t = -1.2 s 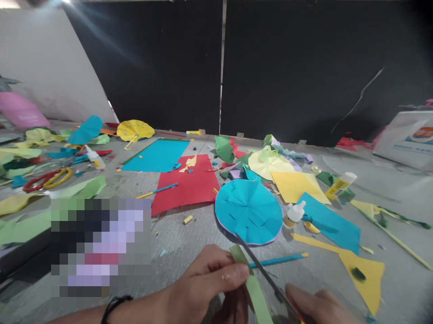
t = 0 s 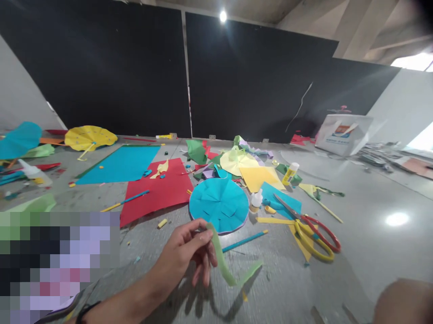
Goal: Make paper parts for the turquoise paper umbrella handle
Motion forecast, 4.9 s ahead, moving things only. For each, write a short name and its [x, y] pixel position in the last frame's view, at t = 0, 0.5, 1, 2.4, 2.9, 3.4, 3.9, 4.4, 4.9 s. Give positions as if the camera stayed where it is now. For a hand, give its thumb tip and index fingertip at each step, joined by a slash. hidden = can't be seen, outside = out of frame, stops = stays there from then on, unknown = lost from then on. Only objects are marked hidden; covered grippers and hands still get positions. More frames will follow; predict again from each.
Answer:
light green paper strip: [229, 275] [219, 282] [218, 278] [175, 291] [195, 252] [196, 250] [195, 249] stops
left hand: [218, 229]/[211, 244] [208, 229]/[205, 250] [213, 230]/[208, 253] [220, 235]/[216, 234] [226, 253]/[219, 260] [221, 255]/[215, 259] [220, 255]/[218, 257] [218, 249]/[216, 250] [220, 251]/[216, 255]

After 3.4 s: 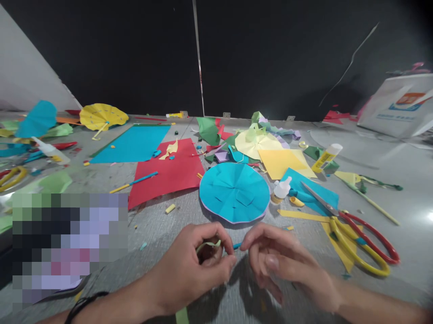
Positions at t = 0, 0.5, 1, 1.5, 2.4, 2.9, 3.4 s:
light green paper strip: [205, 248] [204, 246] [200, 243] [202, 243] [205, 248] [221, 264] [224, 264]
left hand: [236, 258]/[229, 261] [235, 257]/[232, 259] [233, 252]/[230, 252] [235, 253]/[230, 256] [236, 240]/[228, 254] [241, 288]/[239, 285] [249, 282]/[241, 284]
right hand: [264, 257]/[244, 251] [260, 259]/[241, 255] [263, 257]/[242, 256] [254, 261]/[232, 255] [237, 247]/[232, 250] [245, 258]/[229, 233] [248, 259]/[227, 223]

